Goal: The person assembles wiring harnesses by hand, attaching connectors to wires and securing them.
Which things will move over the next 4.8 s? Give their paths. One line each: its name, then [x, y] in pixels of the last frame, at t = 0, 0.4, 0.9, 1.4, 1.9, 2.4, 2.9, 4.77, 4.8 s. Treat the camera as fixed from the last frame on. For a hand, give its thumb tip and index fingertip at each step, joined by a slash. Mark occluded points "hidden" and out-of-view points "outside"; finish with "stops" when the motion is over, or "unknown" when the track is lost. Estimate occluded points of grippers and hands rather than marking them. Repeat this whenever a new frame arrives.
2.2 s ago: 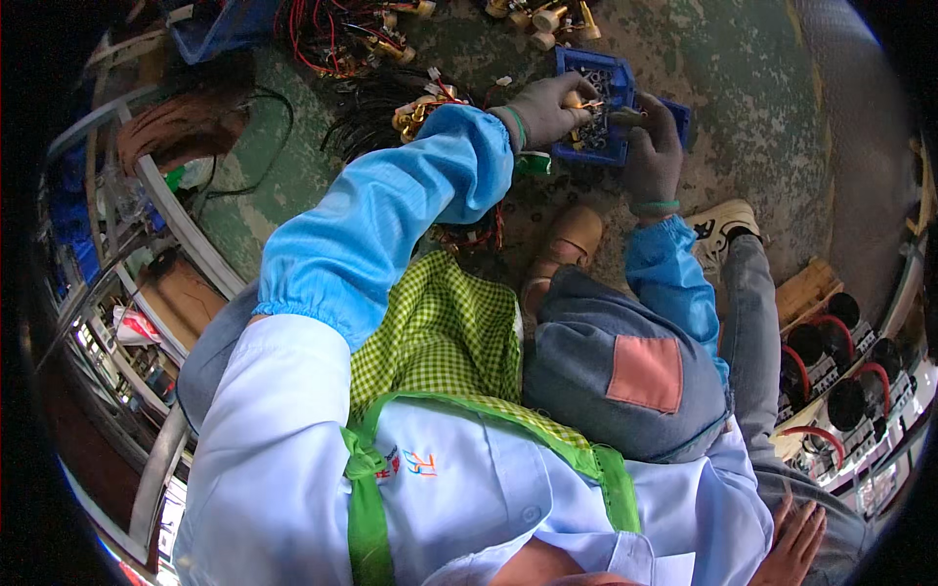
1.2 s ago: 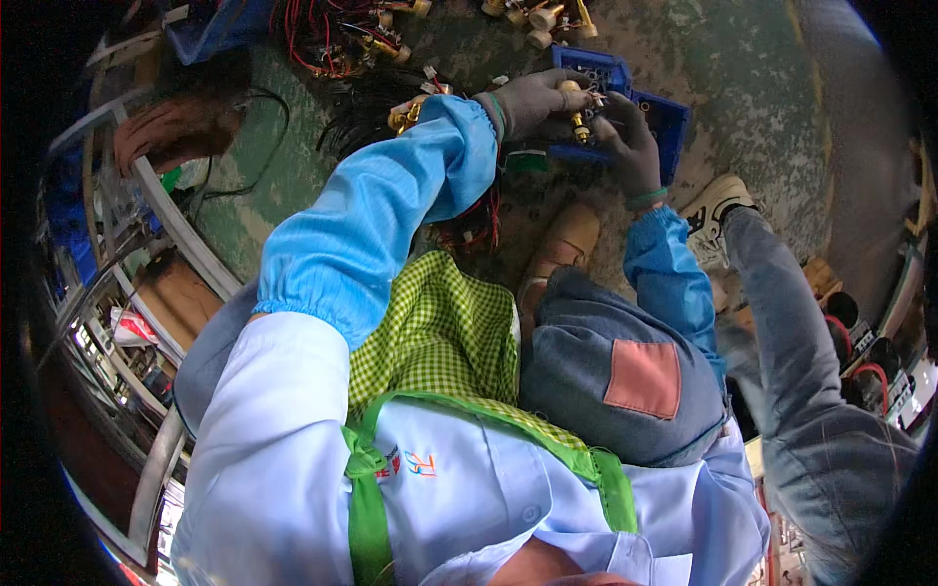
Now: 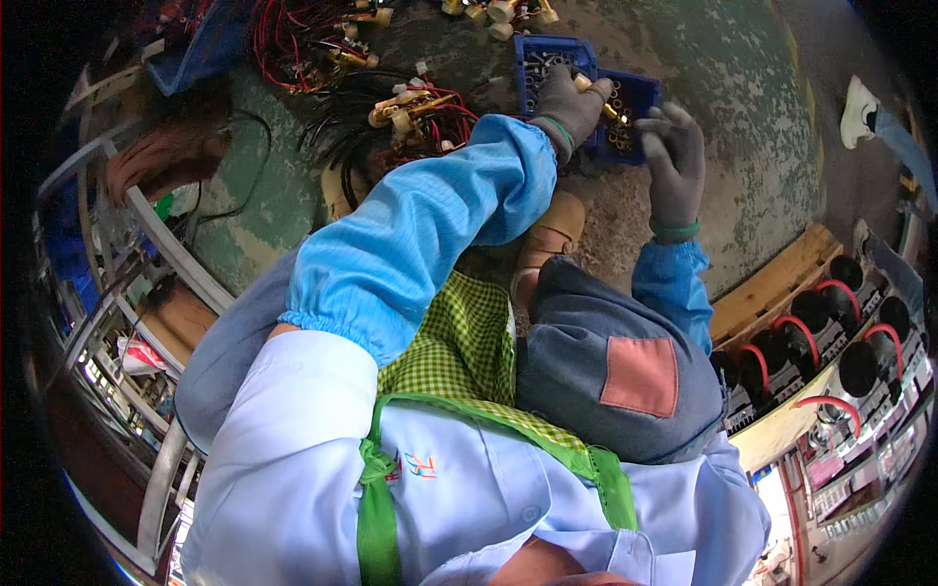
bundle of red and black wire harnesses: [410, 135] [410, 135] [410, 135] [410, 135] [410, 135] [427, 169] [426, 165] [436, 151] [435, 154]
brass connector with cream cap: [598, 100] [606, 103] [607, 98] [421, 34] [379, 205] hidden hidden hidden hidden
left hand: [607, 86]/[575, 81] [611, 87]/[579, 82] [621, 90]/[592, 87] [420, 8]/[435, 7] [383, 186]/[387, 193] [415, 103]/[412, 83] [388, 142]/[384, 110] [394, 67]/[406, 72] [405, 70]/[418, 73]
right hand: [653, 133]/[663, 109] [658, 137]/[666, 104] [626, 121]/[628, 107] [559, 178]/[561, 168] [499, 124]/[483, 92] [469, 201]/[467, 153] [468, 216]/[460, 147] [472, 183]/[457, 137] [475, 182]/[460, 136]

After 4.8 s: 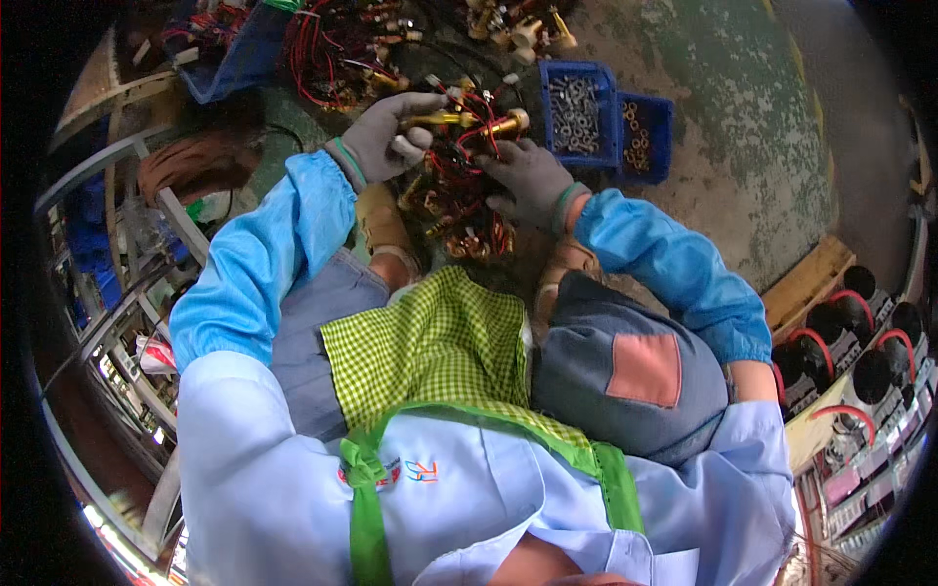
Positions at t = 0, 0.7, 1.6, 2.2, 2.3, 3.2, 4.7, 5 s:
bundle of red and black wire harnesses: [459, 173] [471, 135] [476, 122] [493, 171] [492, 175] [493, 178] [493, 182] [494, 186]
brass connector with cream cap: [431, 122] [563, 116] [613, 129] [572, 102] [541, 92] [563, 118] [571, 116] [565, 130]
left hand: [431, 93]/[443, 96] [559, 91]/[566, 98] [615, 110]/[611, 123] [566, 75]/[571, 89] [532, 62]/[542, 74] [574, 90]/[564, 92] [580, 116]/[586, 85] [574, 118]/[591, 97]
right hand: [497, 200]/[482, 157] [592, 118]/[584, 114] [676, 153]/[683, 118] [644, 209]/[656, 197] [632, 221]/[644, 208] [580, 132]/[573, 115] [594, 122]/[610, 89] [593, 121]/[590, 90]

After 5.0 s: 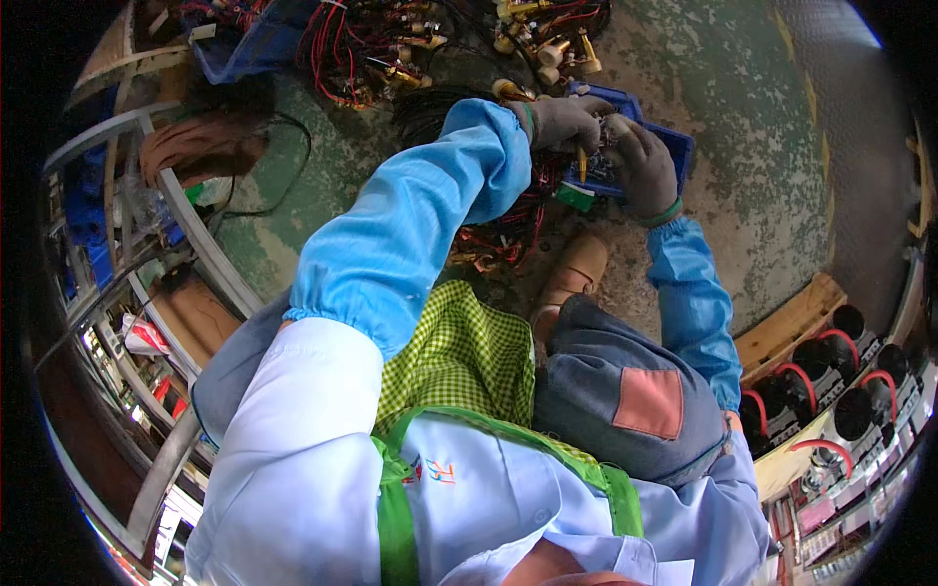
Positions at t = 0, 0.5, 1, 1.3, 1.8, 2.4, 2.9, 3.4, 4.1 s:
bundle of red and black wire harnesses: [506, 202] [509, 208] [491, 183] [477, 177] [486, 190] [484, 183] [493, 190] [483, 180] [506, 187]
brass connector with cream cap: [583, 155] [583, 160] [462, 181] [418, 182] hidden hidden hidden hidden hidden
brass connector with cream cap: hidden hidden hidden hidden hidden [500, 116] [503, 122] [507, 130] [572, 125]
left hand: [595, 145]/[611, 124] [600, 148]/[619, 131] [450, 196]/[487, 162] [401, 193]/[414, 160] [556, 112]/[567, 75] [444, 127]/[457, 95] [521, 118]/[503, 89] [506, 141]/[507, 113] [586, 119]/[576, 116]
right hand: [612, 149]/[614, 118] [615, 156]/[611, 129] [620, 138]/[617, 118] [541, 129]/[539, 101] [495, 238]/[481, 170] [530, 210]/[526, 173] [517, 230]/[517, 180] [595, 156]/[577, 150] [633, 140]/[635, 122]

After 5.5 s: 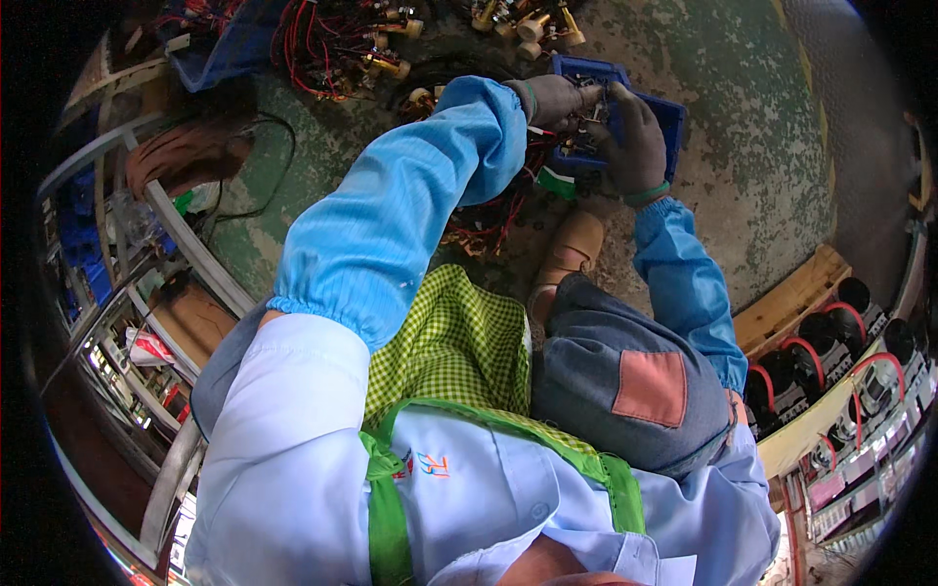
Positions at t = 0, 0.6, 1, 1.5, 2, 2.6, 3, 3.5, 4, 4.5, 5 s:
bundle of red and black wire harnesses: [495, 183] [496, 168] [494, 168] [491, 169] [489, 167] [468, 159] [468, 159] [463, 131] [381, 153] [342, 166] [346, 167]
brass connector with cream cap: [575, 111] [557, 110] [552, 115] [555, 113] [560, 115] [491, 95] hidden hidden hidden hidden hidden
small clear plastic bag: hidden hidden hidden hidden hidden hidden hidden hidden [492, 149] [453, 69] [453, 69]
left hand: [603, 90]/[582, 116] [561, 77]/[566, 96] [531, 91]/[532, 88] [525, 90]/[534, 84] [535, 91]/[538, 90] [471, 65]/[479, 62] [384, 134]/[382, 116] [529, 162]/[539, 119] [326, 202]/[333, 138] [294, 229]/[278, 239] [293, 233]/[297, 187]
right hand: [593, 125]/[615, 87] [585, 124]/[570, 126] [605, 111]/[596, 100] [630, 109]/[618, 86] [585, 110]/[561, 113] [583, 197]/[579, 191] [653, 160]/[651, 150] [640, 143]/[648, 130] [599, 184]/[602, 163] [559, 204]/[562, 183] [532, 148]/[500, 120]

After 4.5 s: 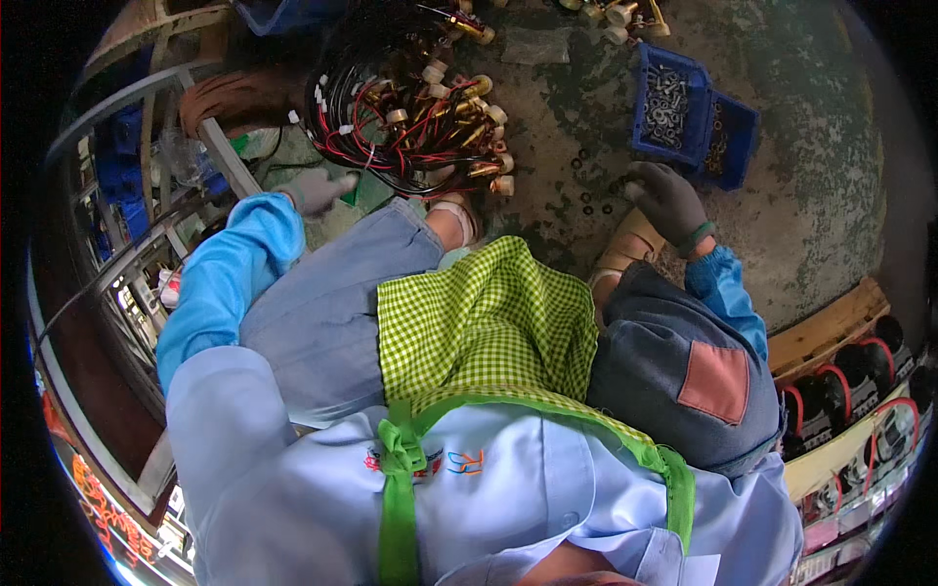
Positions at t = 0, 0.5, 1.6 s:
bundle of red and black wire harnesses: [410, 125] [413, 126] [427, 136]
small clear plastic bag: [535, 45] [535, 45] outside
left hand: [352, 183]/[333, 191] [350, 187]/[359, 142] [391, 192]/[388, 164]
right hand: [630, 190]/[634, 170] [610, 130]/[579, 98] outside

